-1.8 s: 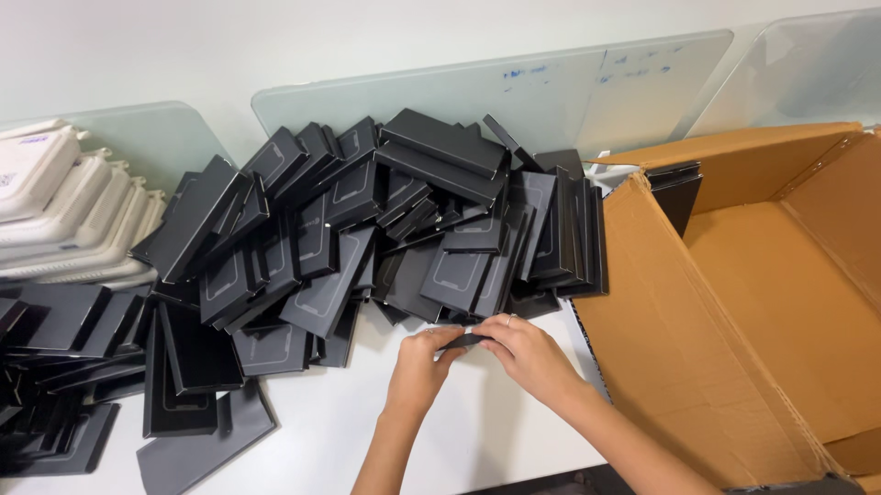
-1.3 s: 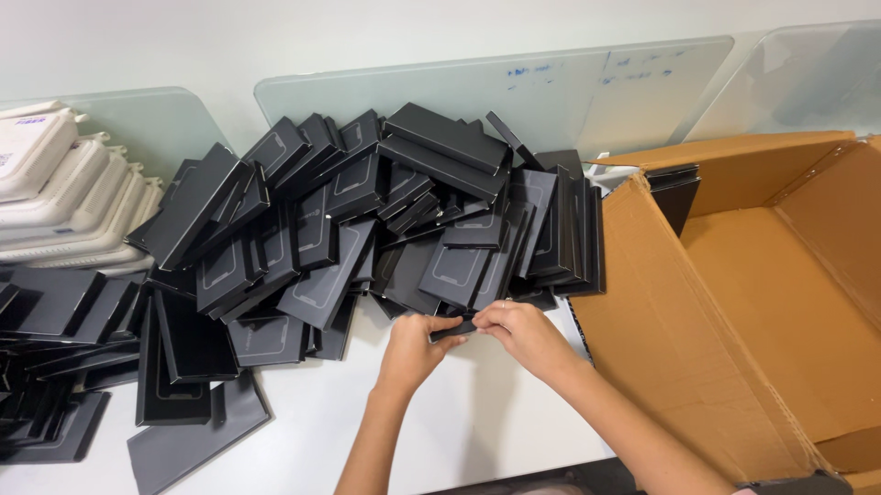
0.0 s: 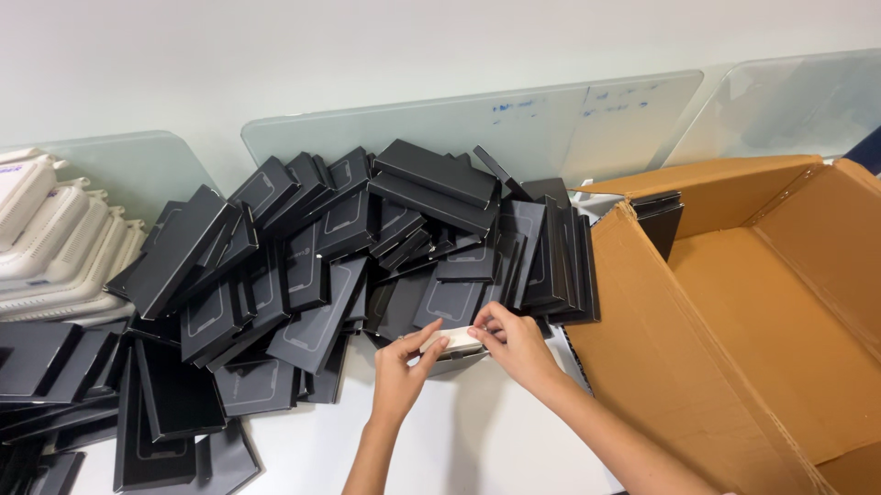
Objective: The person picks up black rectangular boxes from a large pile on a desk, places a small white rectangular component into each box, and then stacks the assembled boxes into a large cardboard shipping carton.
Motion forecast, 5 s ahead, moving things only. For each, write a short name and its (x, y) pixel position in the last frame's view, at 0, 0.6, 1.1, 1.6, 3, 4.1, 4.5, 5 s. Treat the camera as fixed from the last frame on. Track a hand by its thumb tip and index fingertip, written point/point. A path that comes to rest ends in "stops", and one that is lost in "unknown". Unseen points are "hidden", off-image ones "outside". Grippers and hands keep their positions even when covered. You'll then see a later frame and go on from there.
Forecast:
left hand: (444, 341)/(438, 319) (440, 341)/(434, 325) (438, 353)/(436, 330) (421, 350)/(433, 329) (410, 334)/(429, 321) (419, 337)/(433, 326) (449, 342)/(437, 330) (451, 332)/(438, 334)
right hand: (471, 330)/(481, 328) (458, 343)/(473, 327) (477, 341)/(470, 327) (474, 339)/(467, 326) (487, 346)/(450, 342) (491, 323)/(476, 317) (484, 331)/(475, 315) (482, 330)/(480, 306)

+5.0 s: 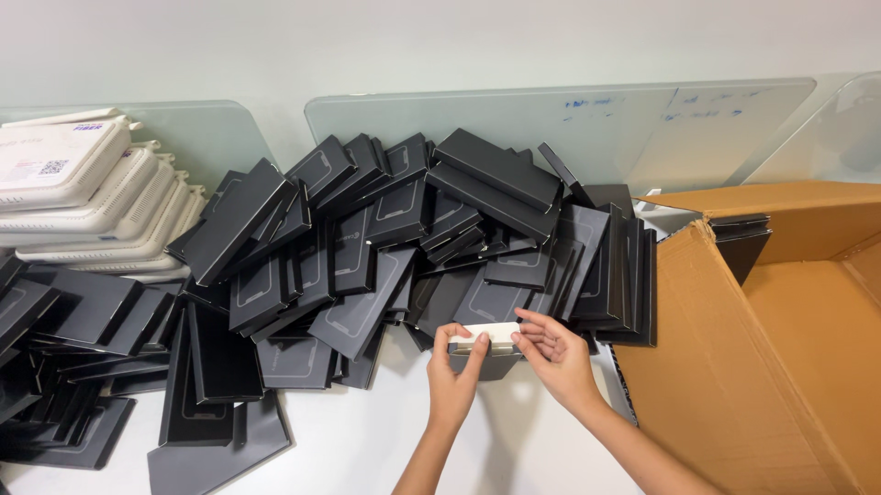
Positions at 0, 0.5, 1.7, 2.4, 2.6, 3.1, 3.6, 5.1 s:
slim black rectangular box: (486, 357) (482, 355) (478, 358) (525, 357) (593, 346) (839, 280) (761, 297) (752, 256)
left hand: (484, 338)/(470, 338) (486, 352)/(464, 320) (461, 356)/(463, 345) (503, 371)/(511, 352) (565, 370)/(581, 353) (703, 298)/(656, 229) (705, 304)/(658, 254) (599, 304)/(562, 270)
right hand: (516, 339)/(516, 313) (515, 341)/(512, 317) (522, 349)/(508, 339) (511, 388)/(544, 333) (540, 382)/(611, 323) (751, 293)/outside (713, 311)/(793, 271) (672, 279)/(706, 236)

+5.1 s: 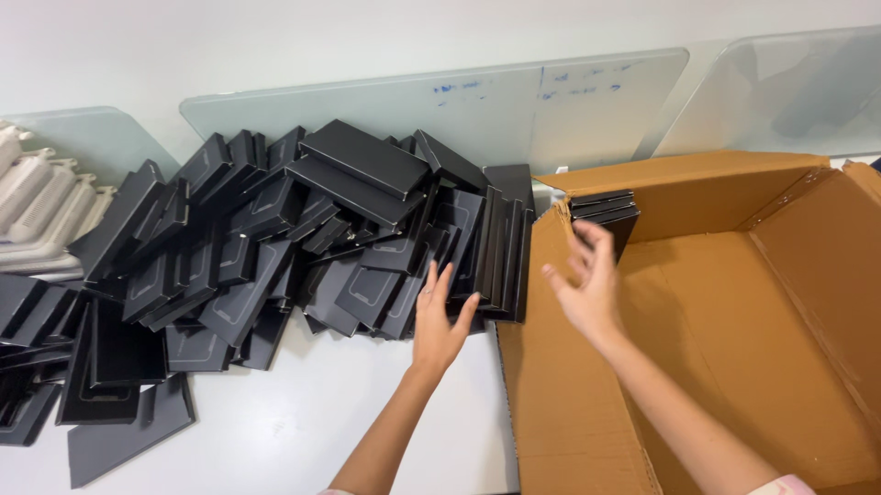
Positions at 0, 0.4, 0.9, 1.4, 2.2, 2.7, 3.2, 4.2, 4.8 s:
slim black rectangular box: (365, 157) (365, 157) (365, 157) (395, 277) (362, 368) (354, 387) (341, 392) (336, 392) (334, 389)
left hand: (478, 298)/(449, 265) (409, 271)/(381, 260) (375, 231)/(373, 236) (387, 349)/(385, 334) (313, 378)/(318, 369) (315, 387)/(297, 355) (331, 395)/(333, 374) (325, 388)/(307, 340) (321, 379)/(320, 371)
right hand: (547, 270)/(579, 227) (487, 303)/(509, 265) (454, 305)/(470, 270) (435, 311)/(436, 296) (424, 380)/(435, 352) (385, 382)/(382, 360) (358, 388)/(358, 370) (364, 368)/(368, 358) (354, 360)/(367, 356)

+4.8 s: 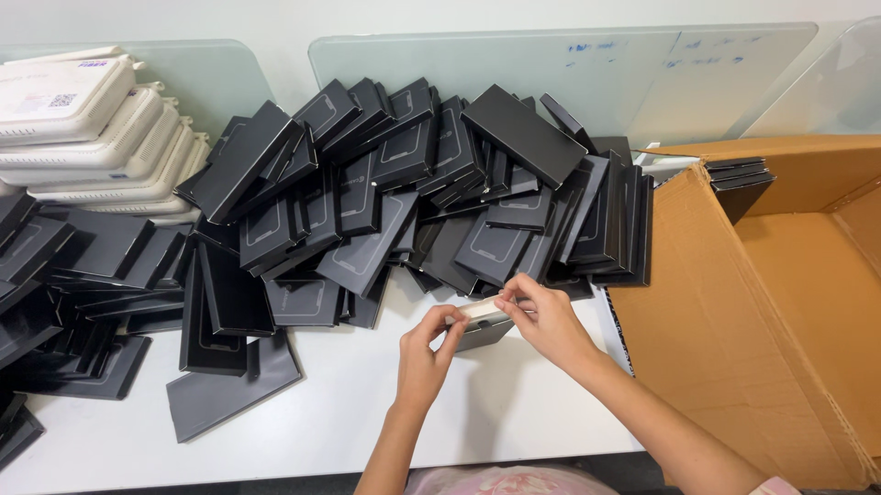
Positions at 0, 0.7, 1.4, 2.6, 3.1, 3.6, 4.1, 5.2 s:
left hand: (464, 319)/(459, 313) (455, 324)/(451, 313) (443, 322)/(453, 311) (440, 324)/(455, 316) (448, 326)/(452, 314) (483, 310)/(454, 303) (473, 317)/(436, 277) (475, 319)/(473, 311)
right hand: (499, 301)/(507, 300) (508, 312)/(497, 287) (526, 320)/(512, 322) (520, 328)/(490, 332) (530, 311)/(515, 295) (514, 317)/(505, 303) (503, 322)/(495, 294) (518, 310)/(506, 303)

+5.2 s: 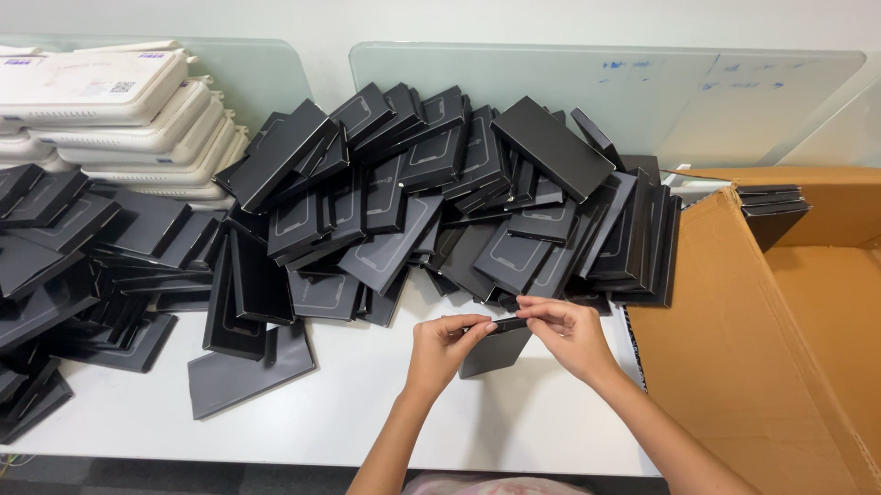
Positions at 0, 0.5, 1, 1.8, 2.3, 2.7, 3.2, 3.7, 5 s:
slim black rectangular box: (494, 346) (498, 347) (499, 349) (719, 249) outside (838, 249) (775, 231) (772, 238) (772, 238)
slim black rectangular box: (552, 148) (552, 148) (552, 148) (552, 148) (552, 148) (552, 148) (552, 148) (552, 148) (551, 170)
left hand: (488, 326)/(487, 318) (489, 330)/(488, 319) (485, 341)/(488, 327) (659, 281)/(678, 268) (807, 205)/(804, 155) (716, 237)/(702, 193) (701, 229)/(701, 199) (684, 206)/(672, 173) (485, 163)/(481, 145)
right hand: (533, 321)/(520, 312) (533, 319)/(521, 312) (538, 332)/(523, 323) (604, 317)/(740, 251) (778, 239)/outside (745, 276)/(873, 246) (708, 259)/(794, 216) (728, 249)/(795, 208) (592, 222)/(594, 210)

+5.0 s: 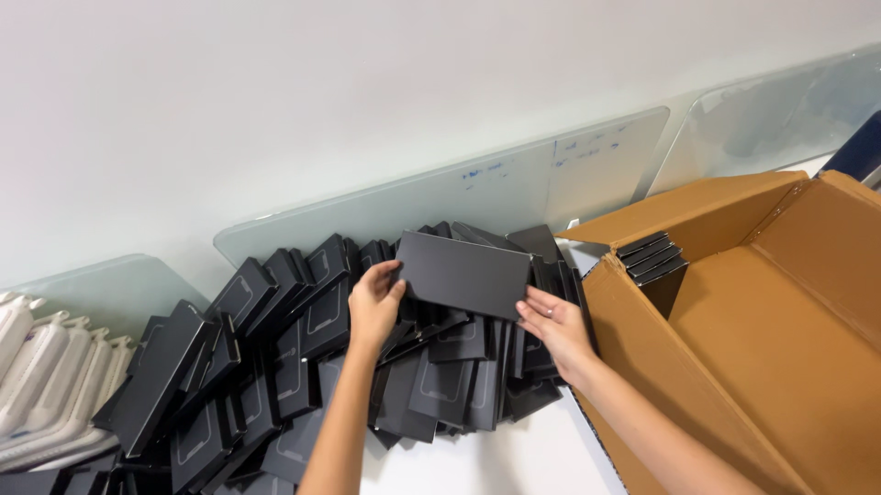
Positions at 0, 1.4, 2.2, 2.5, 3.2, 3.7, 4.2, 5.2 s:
slim black rectangular box: (464, 275) (460, 476) (485, 483) (482, 483) (486, 478) (481, 472) (474, 469) (466, 468)
left hand: (400, 277)/(391, 259) (461, 482)/(445, 446) (476, 466)/(473, 450) (469, 462)/(465, 455) (467, 466)/(457, 430) (465, 468)/(452, 433) (443, 473)/(448, 435) (433, 460)/(439, 425)
right hand: (521, 304)/(520, 286) (483, 464)/(468, 445) (500, 454)/(486, 436) (498, 455)/(491, 434) (499, 434)/(507, 429) (506, 443)/(494, 423) (523, 428)/(507, 436) (518, 429)/(489, 449)

